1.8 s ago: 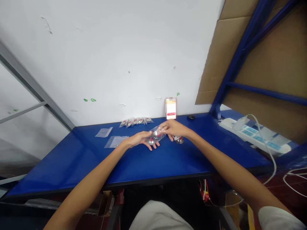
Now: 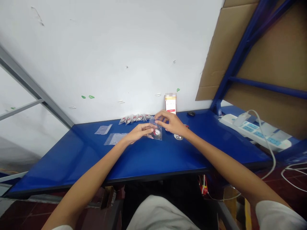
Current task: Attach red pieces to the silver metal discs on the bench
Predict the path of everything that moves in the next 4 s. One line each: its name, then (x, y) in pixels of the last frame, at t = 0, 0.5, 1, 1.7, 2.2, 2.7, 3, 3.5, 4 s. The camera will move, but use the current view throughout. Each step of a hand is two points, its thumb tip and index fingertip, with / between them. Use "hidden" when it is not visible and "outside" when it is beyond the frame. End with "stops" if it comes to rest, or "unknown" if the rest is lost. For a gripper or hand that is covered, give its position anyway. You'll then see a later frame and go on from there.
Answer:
left hand: (154, 130)/(158, 128) (151, 124)/(152, 125) (152, 128)/(150, 132) (152, 136)/(153, 134) (154, 138)/(153, 135) (153, 135)/(153, 131) (153, 133)/(152, 132) (151, 133)/(152, 131) (151, 137)/(151, 134)
right hand: (156, 123)/(156, 119) (155, 123)/(154, 123) (155, 127)/(156, 131) (157, 135)/(156, 134) (157, 137)/(155, 133) (155, 134)/(155, 132) (156, 131)/(156, 131) (158, 131)/(156, 131) (157, 136)/(156, 133)

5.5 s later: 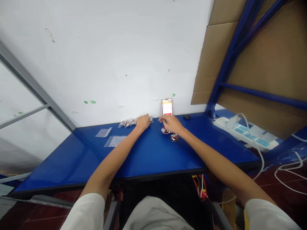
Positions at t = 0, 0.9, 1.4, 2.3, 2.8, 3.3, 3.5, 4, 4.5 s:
clear zip bag: hidden (121, 140) (139, 128) (148, 136) (149, 128) stops
left hand: (149, 119)/(147, 118) (124, 139)/(124, 136) (141, 126)/(138, 126) (151, 131)/(144, 133) (148, 130)/(150, 126) (151, 134)/(152, 122) (151, 135)/(152, 123) (153, 137)/(156, 124) (152, 134)/(152, 128)
right hand: (164, 121)/(159, 121) (165, 125)/(161, 127) (157, 127)/(158, 122) (154, 130)/(151, 129) (150, 130)/(151, 129) (150, 130)/(153, 128) (150, 131)/(152, 128) (150, 134)/(150, 132) (153, 128)/(154, 127)

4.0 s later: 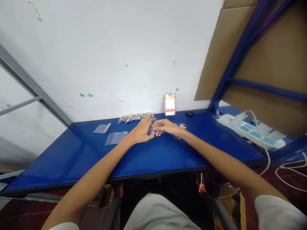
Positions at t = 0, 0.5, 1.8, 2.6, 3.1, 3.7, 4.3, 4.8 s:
silver metal disc with red piece: hidden (167, 128) (155, 124) (149, 129) (147, 124) (147, 126) (148, 129) (149, 130)
silver metal disc with red piece: hidden hidden hidden hidden (169, 128) (170, 128) (164, 116) (155, 127)
left hand: (155, 133)/(158, 120) (154, 130)/(153, 124) (151, 131)/(152, 124) (153, 135)/(153, 130) (152, 131)/(153, 124) (152, 130)/(154, 123) (152, 134)/(153, 128) (152, 136)/(152, 130)
right hand: (152, 130)/(151, 128) (156, 124)/(156, 123) (156, 125)/(155, 121) (155, 130)/(151, 129) (164, 119)/(160, 121) (170, 131)/(167, 128) (161, 118)/(161, 116) (157, 127)/(152, 127)

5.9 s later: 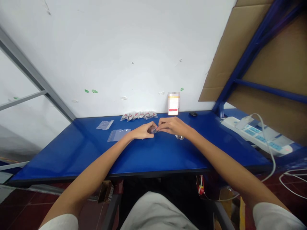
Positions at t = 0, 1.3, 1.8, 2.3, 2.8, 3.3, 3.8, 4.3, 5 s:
clear zip bag: (153, 130) (150, 134) (152, 131) (155, 128) (158, 124) (156, 125) stops
left hand: (154, 136)/(156, 131) (155, 139)/(157, 133) (157, 134)/(157, 128) (156, 122)/(155, 123) (152, 118)/(155, 118) (154, 118)/(154, 117) (153, 119)/(154, 118) (156, 122)/(154, 119) (154, 123)/(154, 123)
right hand: (160, 130)/(157, 131) (156, 134)/(152, 133) (160, 125)/(158, 126) (157, 122)/(156, 121) (160, 118)/(158, 118) (158, 121)/(157, 120) (160, 119)/(158, 118) (160, 122)/(156, 118) (160, 123)/(156, 121)

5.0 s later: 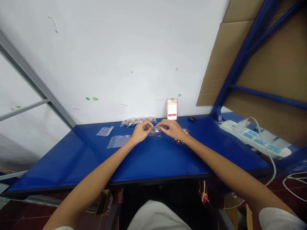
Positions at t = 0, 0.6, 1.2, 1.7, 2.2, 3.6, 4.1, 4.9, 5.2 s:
clear zip bag: (155, 132) (157, 133) (157, 132) (160, 123) (153, 120) (158, 120) stops
clear zip bag: (118, 141) (118, 141) (118, 141) (118, 141) (118, 141) (118, 141) (151, 135) (159, 138) (157, 139)
silver metal disc with red piece: hidden hidden hidden (175, 133) (175, 133) (162, 128) (150, 128) (143, 126) (152, 133)
left hand: (153, 128)/(153, 128) (155, 131)/(152, 129) (154, 129)/(156, 128) (147, 125)/(150, 123) (136, 119)/(138, 120) (152, 126)/(152, 123) (152, 126)/(150, 127) (147, 125)/(144, 127) (154, 133)/(152, 133)
right hand: (160, 128)/(156, 127) (160, 129)/(155, 129) (158, 129)/(157, 128) (164, 123)/(164, 124) (153, 119)/(156, 119) (159, 126)/(163, 126) (153, 138)/(152, 131) (160, 131)/(160, 131) (159, 139)/(154, 138)

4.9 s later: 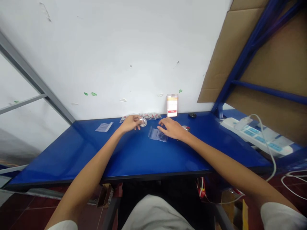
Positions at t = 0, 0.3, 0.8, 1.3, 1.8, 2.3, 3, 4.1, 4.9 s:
silver metal disc with red piece: (142, 122) (151, 129) (151, 127) (153, 129) (153, 130) (153, 132) (151, 132) (161, 137) (159, 138)
silver metal disc with red piece: (178, 137) (178, 137) (178, 137) (178, 137) (178, 137) (178, 137) (178, 137) (178, 137) (173, 133)
left hand: (146, 122)/(143, 123) (153, 129)/(152, 130) (153, 126)/(151, 127) (155, 127)/(152, 128) (156, 128)/(151, 128) (158, 129)/(153, 131) (155, 128)/(152, 131) (150, 130)/(151, 132) (148, 120)/(149, 124)
right hand: (160, 127)/(160, 127) (158, 136)/(153, 135) (159, 135)/(156, 134) (160, 134)/(158, 135) (161, 135)/(159, 134) (159, 136)/(159, 136) (158, 134)/(157, 134) (159, 130)/(157, 130) (172, 134)/(173, 133)

